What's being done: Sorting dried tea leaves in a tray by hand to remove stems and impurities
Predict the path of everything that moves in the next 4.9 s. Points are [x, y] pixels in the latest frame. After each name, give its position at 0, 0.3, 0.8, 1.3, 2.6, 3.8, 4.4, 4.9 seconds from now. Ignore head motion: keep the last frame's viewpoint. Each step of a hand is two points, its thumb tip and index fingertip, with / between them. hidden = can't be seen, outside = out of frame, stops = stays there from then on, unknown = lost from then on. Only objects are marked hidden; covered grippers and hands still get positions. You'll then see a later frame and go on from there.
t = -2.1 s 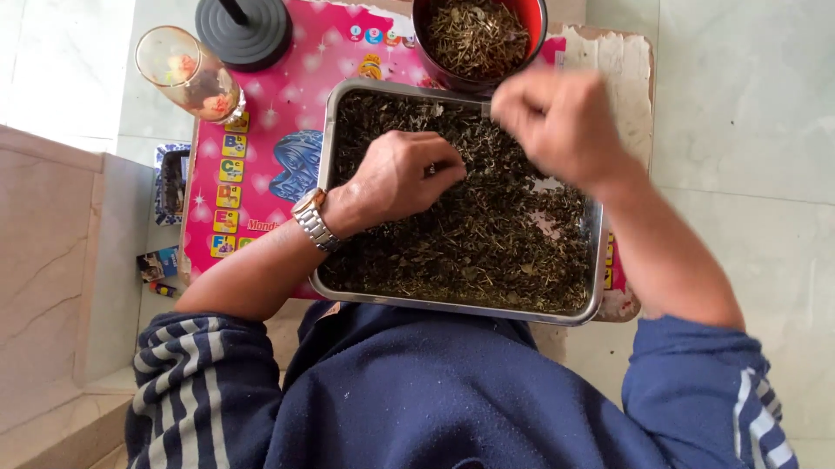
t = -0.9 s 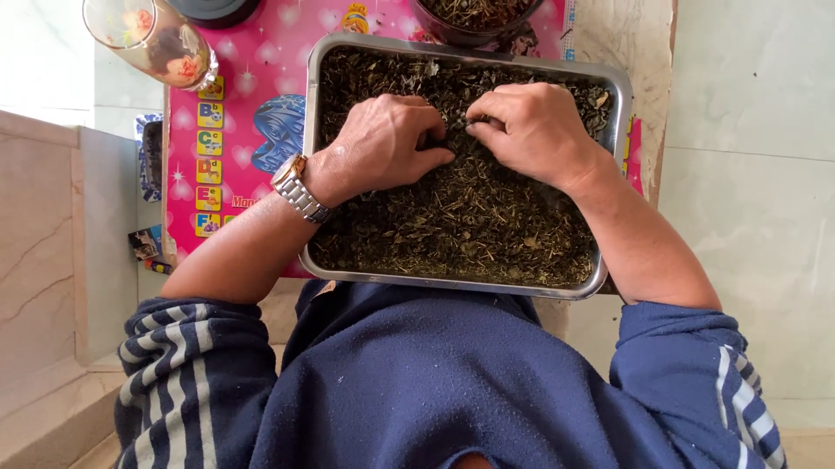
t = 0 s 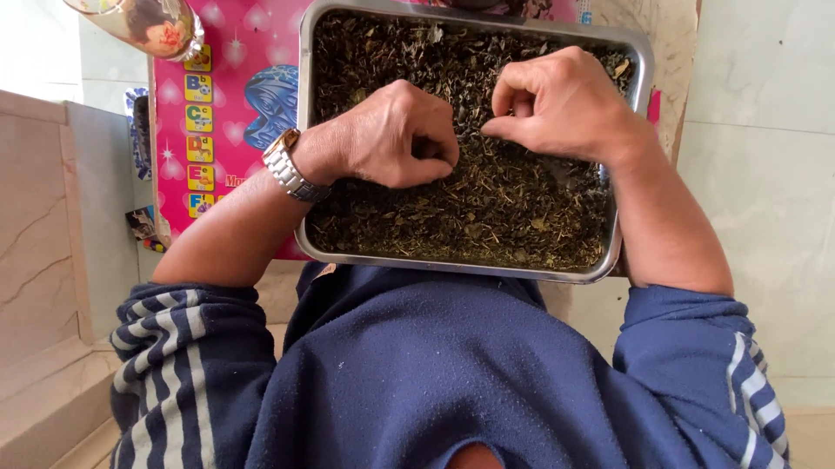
thin dried tea stem: hidden hidden hidden hidden hidden [504, 122] outside hidden
left hand: [447, 159]/[449, 167] [437, 174]/[446, 170] [445, 156]/[442, 149] [451, 150]/[443, 147] [434, 111]/[442, 113] [453, 131]/[454, 129] [451, 130]/[451, 131] [432, 115]/[449, 119]
right hand: [482, 131]/[498, 122] [483, 151]/[482, 137] [476, 157]/[477, 158] [471, 159]/[473, 150] [478, 127]/[466, 106] [507, 118]/[498, 116] outside/[551, 34] [477, 133]/[487, 119]

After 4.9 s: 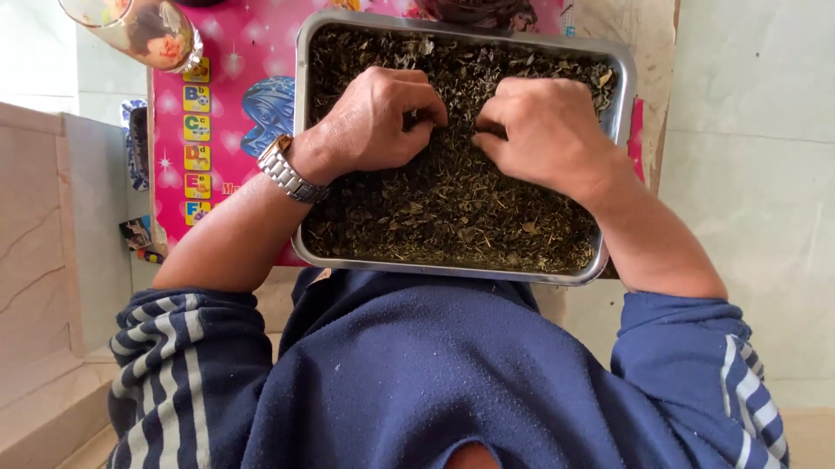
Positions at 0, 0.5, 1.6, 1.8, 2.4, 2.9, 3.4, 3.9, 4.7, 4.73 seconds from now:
left hand: [425, 122]/[442, 126] [425, 126]/[444, 126] [440, 109]/[446, 108] [445, 115]/[448, 111] [443, 108]/[445, 108] [444, 106]/[445, 105] [443, 105]/[445, 105] [447, 114]/[446, 112] [416, 143]/[420, 146] [420, 139]/[420, 140]
right hand: [469, 140]/[478, 127] [477, 126]/[477, 126] [491, 119]/[499, 118] [490, 167]/[474, 160] [488, 167]/[484, 167] [487, 149]/[496, 143] [498, 147]/[483, 131] [487, 150]/[488, 150] [487, 130]/[490, 131] [485, 131]/[491, 131]

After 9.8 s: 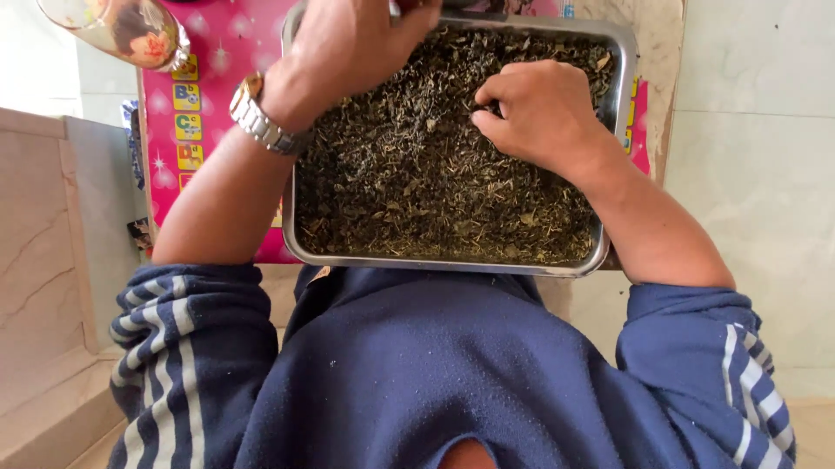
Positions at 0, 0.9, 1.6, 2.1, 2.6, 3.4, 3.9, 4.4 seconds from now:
left hand: [431, 1]/[412, 14] [425, 97]/[430, 89] [424, 95]/[425, 89] [425, 94]/[425, 88] [424, 89]/[424, 88] [418, 86]/[424, 83] [416, 86]/[423, 87] [435, 105]/[450, 105]
right hand: [474, 109]/[477, 105] [480, 119]/[475, 105] [493, 108]/[492, 104] [502, 83]/[505, 81] outside [466, 125]/[464, 121] [493, 77]/[499, 80] [482, 97]/[481, 99]

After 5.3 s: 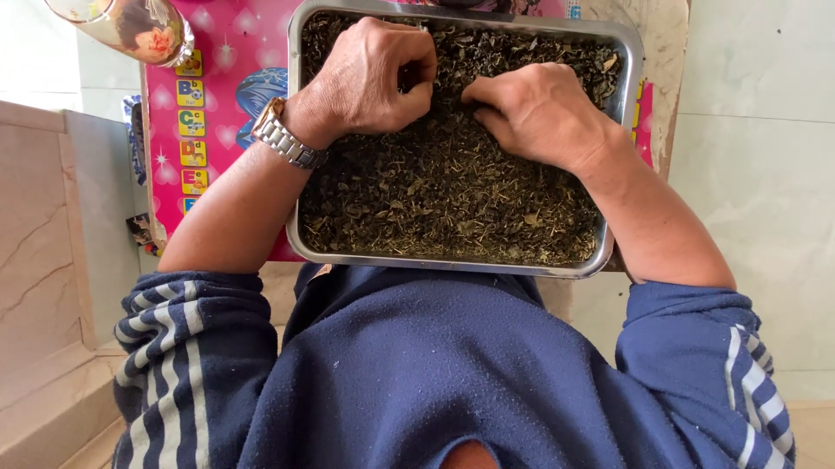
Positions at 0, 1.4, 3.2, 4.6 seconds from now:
right hand: [479, 108]/[465, 99] [485, 94]/[476, 92] [499, 53]/[490, 36] [474, 129]/[481, 125]

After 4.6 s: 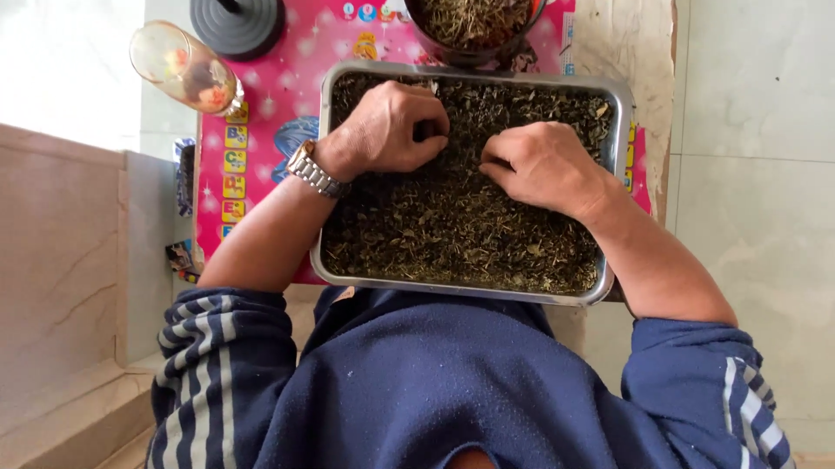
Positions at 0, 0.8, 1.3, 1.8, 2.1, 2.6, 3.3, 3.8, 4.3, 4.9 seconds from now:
left hand: [439, 139]/[441, 137] [429, 141]/[435, 144] [431, 135]/[446, 132] [466, 117]/[467, 123] [442, 115]/[443, 119] [442, 122]/[436, 122] [456, 89]/[446, 98] [452, 27]/[444, 56] [430, 101]/[399, 123] [443, 171]/[463, 157]
right hand: [481, 165]/[488, 161] [490, 137]/[495, 132] [492, 135]/[488, 108] [488, 150]/[494, 142] [488, 151]/[485, 138] [488, 151]/[486, 134] [487, 155]/[490, 139] [480, 138]/[485, 131] [513, 113]/[514, 99] [501, 170]/[492, 144]

